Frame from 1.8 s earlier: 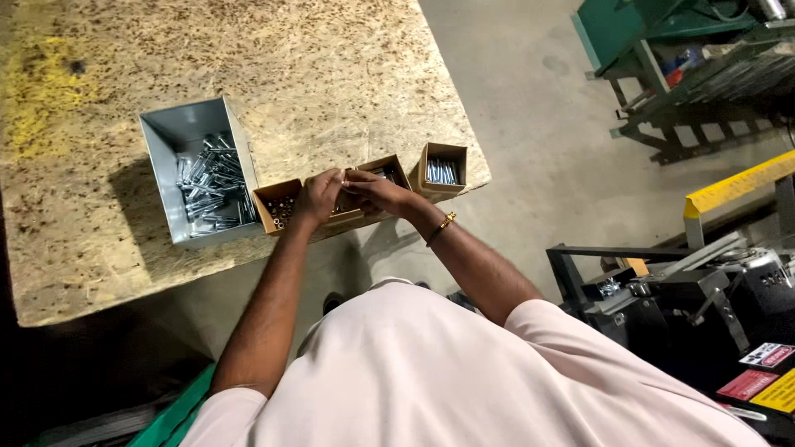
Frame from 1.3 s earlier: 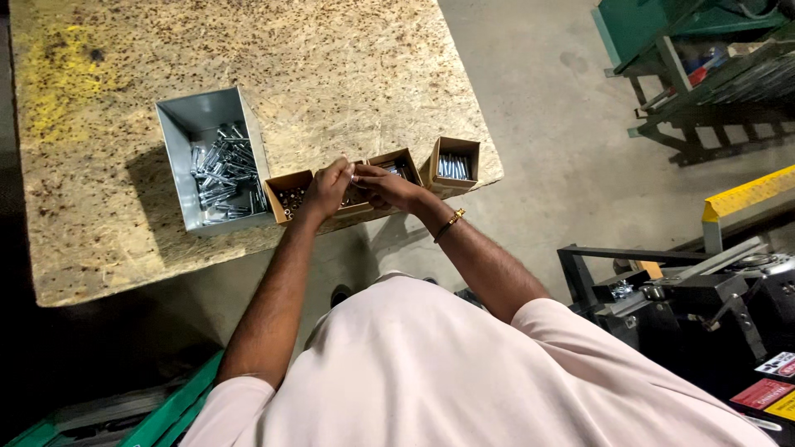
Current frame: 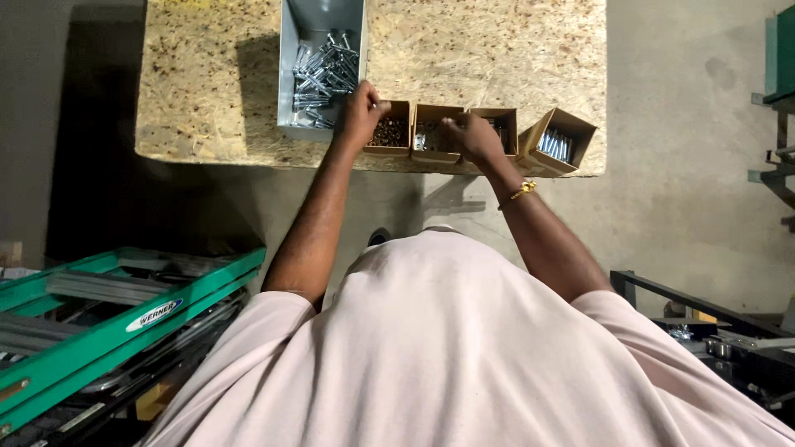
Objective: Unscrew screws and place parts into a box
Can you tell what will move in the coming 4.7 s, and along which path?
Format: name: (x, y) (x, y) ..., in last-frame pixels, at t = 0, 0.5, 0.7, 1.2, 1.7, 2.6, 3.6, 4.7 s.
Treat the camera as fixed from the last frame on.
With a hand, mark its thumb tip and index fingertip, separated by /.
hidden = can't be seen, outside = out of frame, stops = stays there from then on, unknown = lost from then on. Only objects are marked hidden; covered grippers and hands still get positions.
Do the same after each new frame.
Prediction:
long silver bolt: hidden (489, 130) (495, 135) (459, 128) (551, 141) hidden hidden hidden
silver metal sleeve: hidden hidden hidden (569, 127) (628, 166) (594, 146) (501, 140) hidden
left hand: (391, 107)/(378, 104) (485, 144)/(475, 128) (488, 144)/(484, 135) (449, 138)/(448, 140) (539, 145)/(535, 148) (583, 166)/(593, 143) (494, 139)/(495, 142) (322, 112)/(328, 105)
right hand: (444, 123)/(448, 125) (518, 101)/(507, 118) (525, 110)/(511, 123) (590, 112)/(565, 127) (628, 154)/(626, 154) (582, 142)/(592, 140) (505, 163)/(516, 140) (438, 143)/(453, 129)

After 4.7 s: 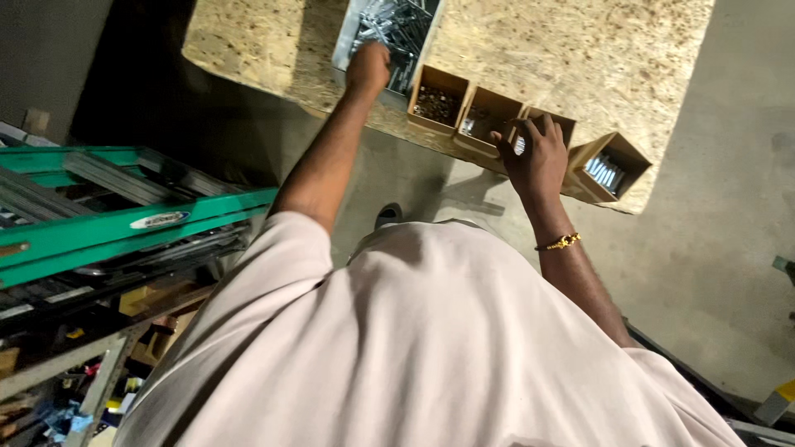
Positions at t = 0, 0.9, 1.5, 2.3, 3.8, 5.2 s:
long silver bolt: hidden (453, 110) (485, 134) (496, 140) (497, 122) (504, 129)
left hand: (380, 67)/(388, 62) (459, 113)/(465, 103) (497, 116)/(495, 115) (499, 120)/(492, 142) (502, 100)/(498, 125) (505, 117)/(504, 118)
right hand: (492, 133)/(512, 123) (462, 116)/(470, 113) (491, 125)/(485, 138) (491, 137)/(487, 143) (497, 115)/(491, 119) (505, 123)/(502, 131)

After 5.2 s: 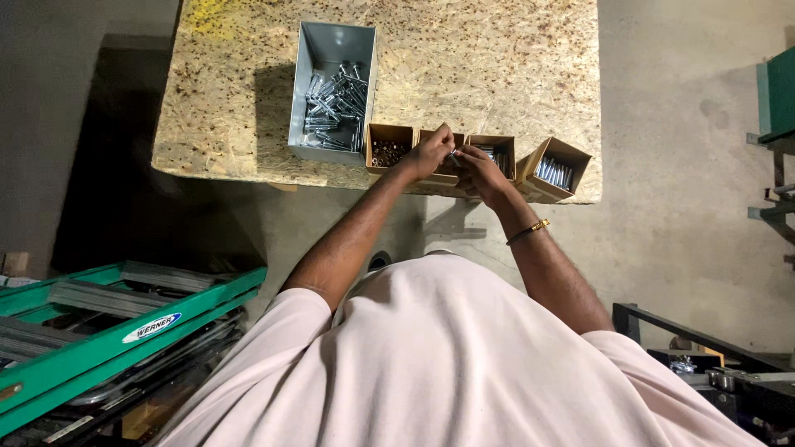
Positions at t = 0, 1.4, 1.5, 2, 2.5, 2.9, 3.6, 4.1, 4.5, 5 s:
long silver bolt: (455, 156) (456, 154) (459, 155) (488, 154) (523, 154) (513, 173) (550, 154) hidden hidden hidden
silver metal sleeve: hidden hidden hidden hidden hidden (521, 178) (620, 194) (623, 189) (572, 168) (475, 144)
left hand: (453, 146)/(452, 147) (442, 138)/(432, 160) (432, 133)/(426, 157) (392, 145)/(380, 142) (444, 148)/(437, 146) (499, 181)/(494, 172) (545, 157)/(542, 159) (557, 173)/(555, 178) (569, 184)/(575, 164) (473, 154)/(473, 144)
right hand: (453, 151)/(453, 158) (450, 155)/(451, 161) (453, 155)/(453, 153) (455, 151)/(463, 174) (522, 140)/(520, 158) (536, 160)/(521, 164) (637, 173)/(618, 178) (641, 167)/(628, 180) (574, 159)/(574, 163) (544, 175)/(556, 187)

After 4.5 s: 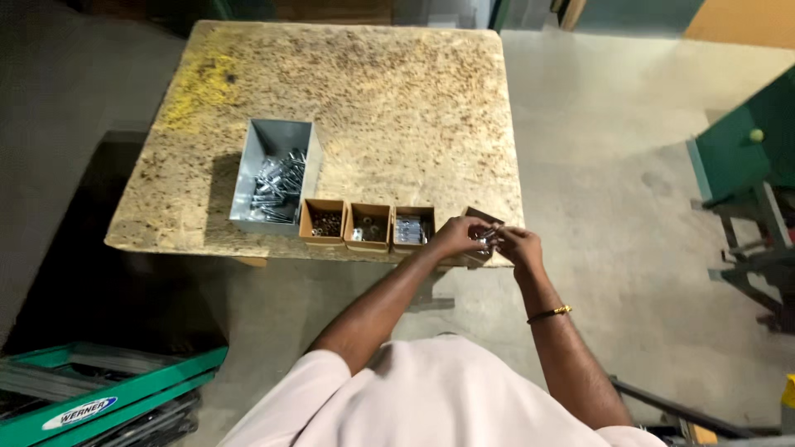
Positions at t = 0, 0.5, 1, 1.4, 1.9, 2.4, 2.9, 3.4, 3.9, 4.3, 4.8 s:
silver metal sleeve: (489, 233) (404, 215) (387, 218) (403, 222) (429, 219) hidden hidden hidden hidden hidden hidden
long silver bolt: hidden hidden hidden hidden hidden hidden hidden hidden hidden (298, 195) (360, 226)
left hand: (485, 248)/(489, 230) (404, 224)/(403, 215) (386, 214)/(388, 217) (398, 227)/(399, 223) (419, 207)/(422, 212) (416, 211)/(415, 214) (417, 210)/(419, 212) (282, 204)/(276, 195) (292, 202)/(291, 204) (293, 189)/(292, 185) (361, 236)/(360, 236)
right hand: (493, 226)/(495, 229) (462, 240)/(479, 251) (452, 231)/(470, 239) (430, 262)/(431, 241) (421, 258)/(431, 242) (421, 252)/(429, 241) (416, 245)/(426, 240) (383, 231)/(388, 221) (363, 231)/(366, 228) (347, 220)/(353, 217) (365, 212)/(356, 211)

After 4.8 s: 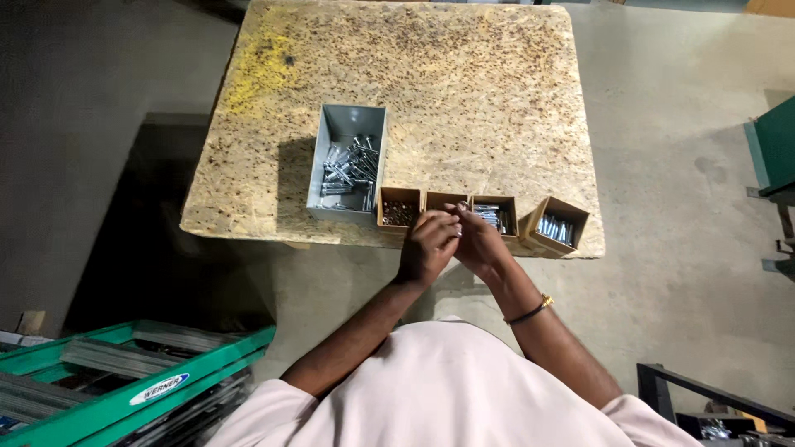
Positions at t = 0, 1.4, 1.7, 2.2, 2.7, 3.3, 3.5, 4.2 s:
long silver bolt: (456, 221) (456, 226) (454, 233) (458, 225) (460, 223) (450, 212) (458, 214) (498, 224)
left hand: (460, 232)/(461, 232) (452, 206)/(448, 221) (453, 203)/(448, 229) (451, 201)/(447, 212) (452, 210)/(446, 223) (419, 178)/(425, 200) (409, 184)/(407, 200) (495, 236)/(488, 221)
right hand: (458, 206)/(447, 206) (452, 220)/(452, 221) (445, 228)/(447, 226) (455, 214)/(455, 218) (458, 212)/(457, 216) (447, 205)/(452, 206) (453, 217)/(457, 210) (522, 204)/(517, 221)

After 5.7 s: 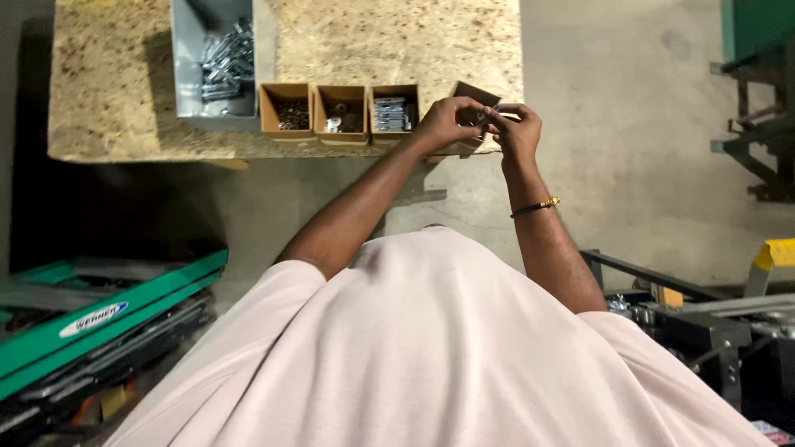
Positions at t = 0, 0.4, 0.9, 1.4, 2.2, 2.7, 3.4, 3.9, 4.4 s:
silver metal sleeve: (489, 114) (395, 96) hidden hidden hidden hidden hidden hidden hidden
long silver bolt: hidden hidden hidden hidden (225, 65) (333, 103) (356, 140) (334, 141) (324, 136)
left hand: (475, 130)/(484, 108) (381, 102)/(392, 100) (395, 106)/(394, 111) (258, 84)/(256, 81) (226, 76)/(221, 71) (285, 115)/(287, 101) (349, 134)/(353, 130) (328, 129)/(330, 134) (319, 113)/(319, 133)
right hand: (483, 103)/(495, 106) (415, 119)/(420, 109) (401, 140)/(416, 133) (374, 126)/(382, 119) (315, 115)/(319, 118) (327, 105)/(324, 107) (364, 147)/(346, 134) (331, 140)/(321, 138) (316, 134)/(311, 134)

